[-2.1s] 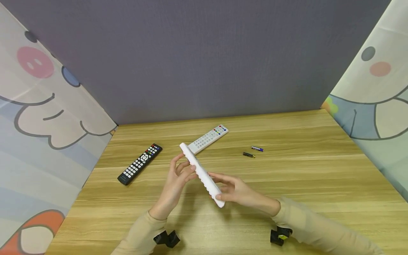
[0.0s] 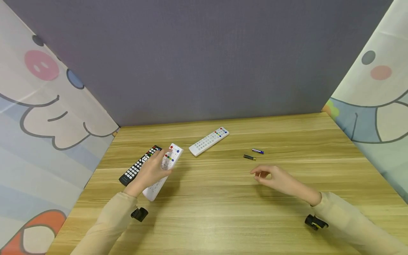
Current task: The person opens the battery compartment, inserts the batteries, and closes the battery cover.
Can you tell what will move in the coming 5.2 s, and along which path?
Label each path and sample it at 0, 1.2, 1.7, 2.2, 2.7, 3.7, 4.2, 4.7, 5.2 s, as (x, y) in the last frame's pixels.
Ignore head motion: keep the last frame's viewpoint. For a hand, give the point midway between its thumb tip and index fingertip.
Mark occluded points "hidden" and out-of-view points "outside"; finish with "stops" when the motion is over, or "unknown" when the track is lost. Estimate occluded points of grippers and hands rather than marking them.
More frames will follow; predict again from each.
white remote with rounded ends: (163, 172) (158, 175) (154, 175) stops
left hand: (168, 162) (163, 167) (163, 167) (166, 164) (181, 150) (205, 144) stops
right hand: (255, 179) (261, 176) (262, 175) (263, 174) (263, 173) (260, 174) stops

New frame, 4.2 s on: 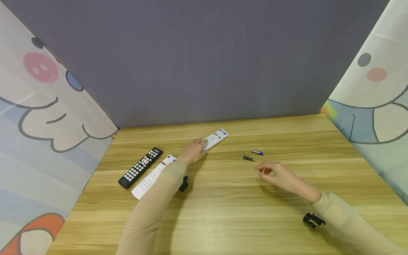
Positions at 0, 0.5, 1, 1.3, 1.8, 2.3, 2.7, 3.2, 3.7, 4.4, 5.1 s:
white remote with squared ends: (209, 142) (209, 144) (210, 143) (210, 140) (208, 137) (204, 138) (204, 143) (208, 151) (207, 155) (207, 156) (206, 161)
left hand: (207, 147) (207, 148) (207, 145) (207, 144) (204, 143) (199, 145) (201, 152) (206, 161) (209, 165) (208, 165) (195, 156)
right hand: (259, 174) (259, 174) (259, 176) (257, 176) (253, 177) (247, 179) (241, 179) (233, 181) (226, 182) (223, 181) (223, 186)

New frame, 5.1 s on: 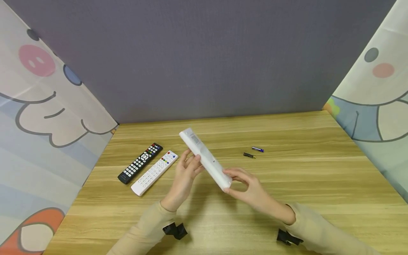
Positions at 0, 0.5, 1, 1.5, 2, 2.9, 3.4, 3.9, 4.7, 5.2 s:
white remote with squared ends: (206, 159) (207, 161) (208, 164) (209, 165) (209, 165) (209, 165) (209, 167) (207, 166) (206, 168) (200, 167)
white battery cover: (221, 171) (221, 173) (222, 176) (224, 179) (223, 180) (224, 181) (225, 180) (226, 179) (229, 172) (239, 173)
left hand: (195, 153) (196, 155) (197, 159) (199, 160) (199, 160) (200, 161) (199, 160) (197, 159) (193, 160) (188, 160)
right hand: (223, 184) (226, 187) (224, 189) (220, 184) (217, 184) (218, 186) (220, 183) (221, 181) (228, 176) (238, 177)

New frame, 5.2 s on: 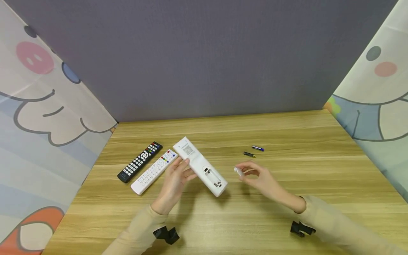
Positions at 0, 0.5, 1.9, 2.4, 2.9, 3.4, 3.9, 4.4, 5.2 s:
white battery cover: (239, 172) (249, 176) (256, 180) (260, 181) stops
right hand: (238, 176) (247, 180) (254, 185) (253, 175) (253, 160) (251, 153) (249, 154) (249, 155) (246, 159)

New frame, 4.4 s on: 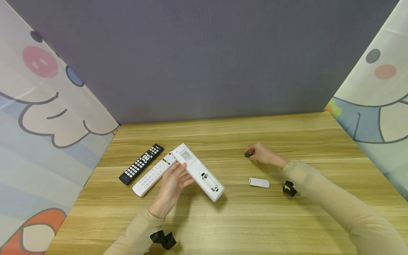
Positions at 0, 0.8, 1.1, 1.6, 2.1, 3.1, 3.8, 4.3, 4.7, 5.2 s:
white remote with squared ends: (198, 172) (198, 172) (198, 172) (199, 172) (201, 171) (206, 170) stops
black battery: (248, 155) (247, 156) (245, 158) (241, 163) (235, 170) (225, 177) (222, 179) stops
left hand: (184, 164) (184, 164) (185, 164) (185, 164) (187, 164) (193, 162) stops
right hand: (249, 157) (247, 160) (246, 162) (242, 167) (235, 175) (225, 182) (221, 185) (221, 185) (225, 185) (225, 187)

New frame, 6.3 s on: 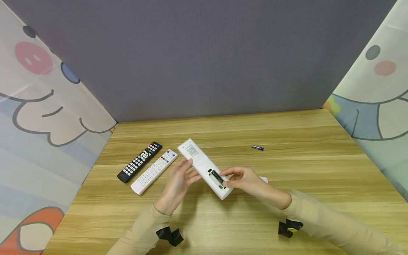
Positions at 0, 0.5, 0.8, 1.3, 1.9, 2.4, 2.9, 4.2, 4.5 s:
right hand: (222, 184) (222, 184) (222, 185) (226, 184) (238, 171) (250, 158) (257, 149) stops

